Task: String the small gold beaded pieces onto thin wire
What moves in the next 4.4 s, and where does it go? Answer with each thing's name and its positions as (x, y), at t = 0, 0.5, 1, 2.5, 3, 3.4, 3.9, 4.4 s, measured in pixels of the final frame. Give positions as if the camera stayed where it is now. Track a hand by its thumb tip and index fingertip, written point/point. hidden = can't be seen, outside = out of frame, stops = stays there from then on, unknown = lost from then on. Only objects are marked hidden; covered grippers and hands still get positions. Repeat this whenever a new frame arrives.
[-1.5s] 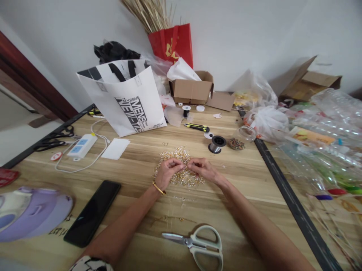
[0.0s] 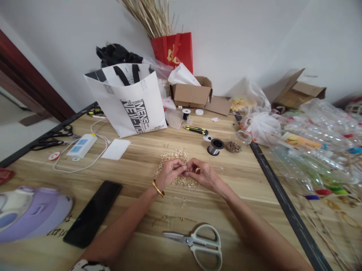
thin wire with gold beads: (186, 170) (190, 176) (188, 188) (194, 199) (192, 197) (199, 193) (200, 200) (202, 208)
left hand: (190, 168)/(187, 170) (192, 170)/(192, 176) (188, 189)/(193, 188) (203, 202)/(205, 192) (205, 196)/(203, 197) (202, 197)/(200, 199) (203, 203)/(201, 205) (205, 209)/(204, 213)
right hand: (186, 174)/(188, 172) (192, 176)/(193, 178) (190, 187)/(193, 190) (197, 201)/(192, 206) (195, 199)/(195, 208) (223, 152)/(220, 159) (222, 151)/(209, 142) (210, 144)/(210, 136)

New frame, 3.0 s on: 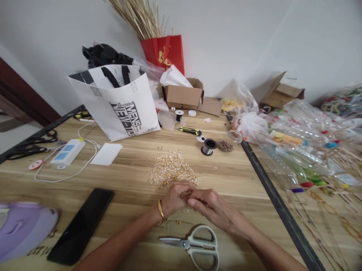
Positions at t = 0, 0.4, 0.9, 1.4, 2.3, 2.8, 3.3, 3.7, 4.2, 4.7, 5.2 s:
thin wire with gold beads: (187, 199) (194, 195) (195, 202) (198, 209) (194, 194) (191, 189) (195, 191) (194, 190) (194, 191) (193, 196) (193, 196)
left hand: (200, 197)/(199, 198) (197, 198)/(195, 201) (198, 204)/(197, 206) (200, 210)/(200, 215) (192, 195)/(195, 194) (192, 189)/(192, 190) (195, 190)/(195, 192) (193, 188)/(194, 190) (192, 189)/(193, 192) (193, 200)/(193, 200) (193, 200)/(192, 204)
right hand: (190, 201)/(190, 211) (215, 152)/(213, 159) (215, 151)/(202, 142) (203, 145)/(203, 136) (194, 195)/(193, 199) (200, 195)/(193, 181) (198, 192)/(196, 193) (199, 191)/(198, 194) stops

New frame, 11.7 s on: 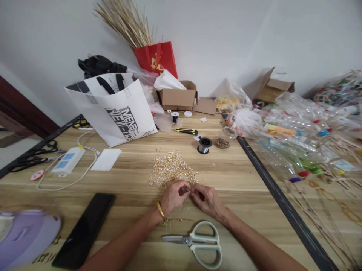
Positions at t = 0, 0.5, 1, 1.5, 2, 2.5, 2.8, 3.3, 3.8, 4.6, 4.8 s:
right hand: (192, 194)/(192, 196) (193, 195)/(193, 199) (194, 194)/(194, 196) (199, 193)/(195, 184) (197, 189)/(194, 192) (196, 191)/(190, 193) (196, 192)/(190, 194) (195, 192)/(195, 197) (196, 194)/(196, 198) (196, 196)/(194, 197) (195, 196)/(193, 197)

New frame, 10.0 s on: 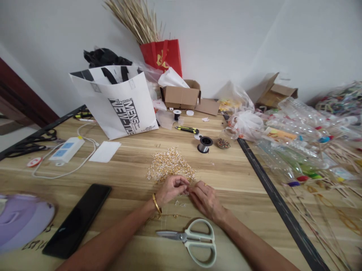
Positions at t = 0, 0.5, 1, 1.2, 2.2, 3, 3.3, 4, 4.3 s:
left hand: (190, 189)/(189, 186) (187, 192)/(189, 191) (189, 192)/(190, 194) (188, 191)/(189, 194) (189, 187)/(188, 191) (189, 189)/(189, 193) (188, 189)/(189, 193) (187, 188)/(187, 190) (186, 187)/(186, 190)
right hand: (192, 193)/(188, 194) (192, 193)/(190, 194) (193, 192)/(190, 193) (193, 192)/(190, 194) (191, 188)/(194, 185) (189, 189)/(190, 192) stops

